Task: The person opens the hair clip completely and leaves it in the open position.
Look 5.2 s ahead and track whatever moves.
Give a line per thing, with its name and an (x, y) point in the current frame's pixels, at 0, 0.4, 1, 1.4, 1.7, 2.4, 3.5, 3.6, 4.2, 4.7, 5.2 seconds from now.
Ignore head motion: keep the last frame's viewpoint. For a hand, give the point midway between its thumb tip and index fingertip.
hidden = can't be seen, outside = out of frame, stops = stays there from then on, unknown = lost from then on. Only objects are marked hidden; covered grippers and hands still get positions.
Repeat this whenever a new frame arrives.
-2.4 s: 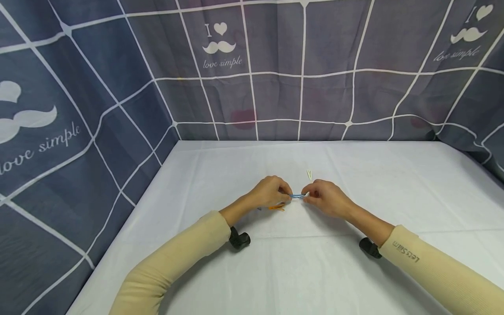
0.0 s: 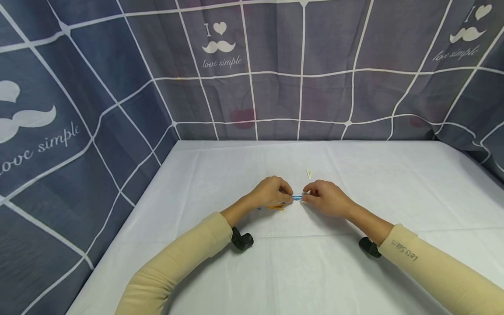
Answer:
white hair clip: (310, 174) (310, 174) (310, 174) (309, 175) (304, 175) (303, 179) (303, 182) (303, 182) (300, 187) (299, 197) (300, 203)
left hand: (292, 199) (296, 184) (297, 176) (297, 177) (297, 176) (297, 180) (297, 183) (297, 183) (291, 191) (292, 202) (293, 208)
right hand: (304, 197) (312, 182) (312, 176) (310, 175) (309, 177) (309, 180) (309, 184) (309, 185) (305, 190) (301, 202) (303, 207)

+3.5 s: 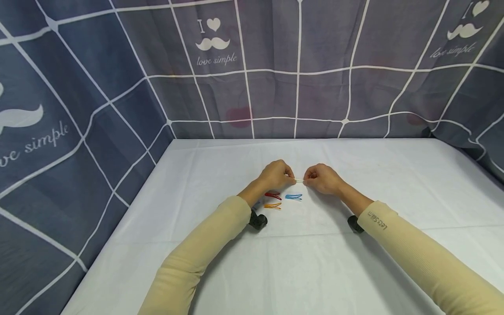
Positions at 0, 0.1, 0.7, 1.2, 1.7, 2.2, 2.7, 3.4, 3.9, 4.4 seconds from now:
white hair clip: (299, 181) (299, 181) (296, 187) (294, 197) (296, 203) (296, 203) (296, 202) (296, 202) (294, 205) (293, 206)
left hand: (294, 182) (294, 182) (288, 190) (288, 202) (289, 208) (290, 208) (291, 207) (290, 208) stops
right hand: (305, 183) (305, 183) (301, 189) (297, 201) (299, 207) (300, 209) stops

